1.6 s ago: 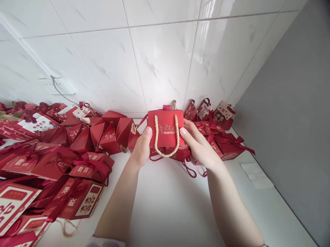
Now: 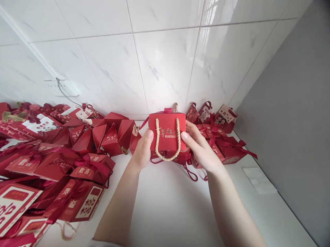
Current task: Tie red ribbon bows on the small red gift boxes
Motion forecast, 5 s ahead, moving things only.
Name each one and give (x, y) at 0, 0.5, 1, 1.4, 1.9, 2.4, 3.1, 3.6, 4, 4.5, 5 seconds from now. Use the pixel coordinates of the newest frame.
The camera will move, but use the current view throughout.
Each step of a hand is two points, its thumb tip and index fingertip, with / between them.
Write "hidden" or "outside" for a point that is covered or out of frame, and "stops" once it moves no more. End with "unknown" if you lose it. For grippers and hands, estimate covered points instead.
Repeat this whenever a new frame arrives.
small red gift box with ribbon bow and gold rope handles: (167, 132) (168, 130) (156, 127) (170, 128) (170, 128) (169, 125) (162, 130) (160, 129) (147, 129) (152, 129) (155, 130)
left hand: (151, 127)/(164, 124) (168, 136)/(162, 121) (141, 124)/(152, 122) (148, 127)/(165, 130) (172, 139)/(162, 125) (145, 126)/(156, 125) (146, 125)/(157, 126) unknown
right hand: (183, 132)/(181, 117) (175, 136)/(186, 115) (175, 137)/(173, 124) (185, 125)/(173, 121) (188, 124)/(172, 122) (179, 129)/(179, 117) (176, 133)/(176, 118) (181, 132)/(182, 120) (154, 158)/(146, 151) (130, 193)/(125, 178) (138, 185)/(132, 154)

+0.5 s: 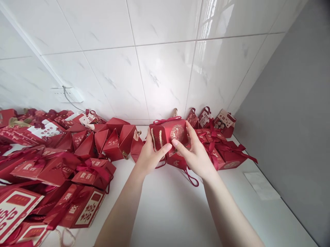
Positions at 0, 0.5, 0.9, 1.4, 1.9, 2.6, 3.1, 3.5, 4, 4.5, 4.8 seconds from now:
small red gift box with ribbon bow and gold rope handles: (168, 134) (157, 132) (170, 133) (171, 133) (170, 130) (163, 135) (161, 134) (148, 134) (153, 134) stops
left hand: (169, 141)/(162, 127) (143, 130)/(153, 127) (150, 132)/(166, 135) (172, 144)/(163, 130) (147, 131)/(157, 130) (148, 130)/(158, 130) unknown
right hand: (175, 141)/(186, 120) (175, 142)/(173, 129) (185, 130)/(173, 126) (187, 129)/(172, 128) (179, 134)/(179, 122) (176, 137)/(176, 123) (181, 137)/(182, 125) (156, 162)/(147, 155) (132, 197)/(127, 182) (139, 190)/(134, 158) (134, 202)/(133, 168)

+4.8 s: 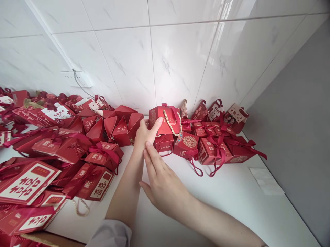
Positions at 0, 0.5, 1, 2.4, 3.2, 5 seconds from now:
small red gift box with ribbon bow and gold rope handles: (164, 121) (167, 123) (165, 123) (172, 118) (174, 125) (175, 127)
left hand: (160, 119)/(152, 122) (165, 121)/(155, 122) (166, 121)/(153, 121) (160, 114)/(163, 121) (174, 125)/(162, 124) (172, 124)/(164, 129)
right hand: (143, 181)/(143, 151) (154, 168)/(157, 140) (144, 193)/(148, 158) (157, 167)/(151, 143) (156, 186)/(141, 157) (162, 175)/(149, 147)

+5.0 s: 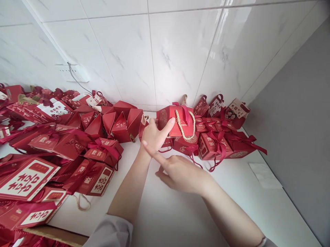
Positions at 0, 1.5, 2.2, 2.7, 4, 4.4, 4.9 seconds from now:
small red gift box with ribbon bow and gold rope handles: (175, 122) (182, 122) (175, 154) (181, 173) stops
right hand: (162, 170)/(148, 142) (197, 127)/(195, 110) (187, 175)/(189, 135) (200, 184)/(194, 178) (200, 185)/(198, 181) (198, 173)/(195, 170) (195, 181)/(197, 184)

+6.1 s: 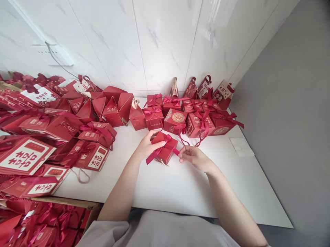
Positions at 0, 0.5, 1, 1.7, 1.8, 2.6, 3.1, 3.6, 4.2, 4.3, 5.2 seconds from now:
small red gift box with ribbon bow and gold rope handles: (164, 148) (165, 148) (165, 148) (165, 149) (165, 149) (163, 148) (164, 149) (164, 149) (163, 151) (163, 151) (155, 135)
left hand: (165, 141)/(162, 132) (165, 141)/(162, 132) (165, 142)/(163, 132) (163, 141)/(162, 132) (160, 141)/(161, 132) (160, 142)/(160, 130) (166, 145)/(169, 136) (166, 144)/(163, 144) (147, 134)/(146, 127) (150, 142)/(148, 131) (145, 131)/(151, 129)
right hand: (179, 155)/(181, 157) (155, 190)/(148, 168) (160, 177)/(152, 165) (178, 171)/(177, 178) (182, 169)/(177, 175) (180, 146)/(178, 146) (173, 145)/(175, 150) (169, 140)/(176, 145) (182, 135)/(177, 135) (186, 137)/(180, 137) (167, 148)/(168, 130)

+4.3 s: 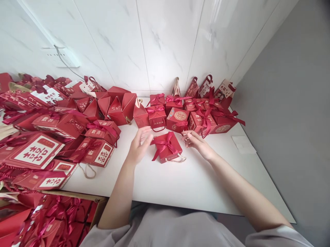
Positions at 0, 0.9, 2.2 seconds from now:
small red gift box with ribbon bow and gold rope handles: (168, 147) (158, 132) (138, 126)
left hand: (153, 138)/(151, 128) (148, 128)/(154, 127) (135, 129)/(153, 125)
right hand: (188, 134)/(182, 134) (169, 144)/(170, 128) (171, 142)/(169, 134)

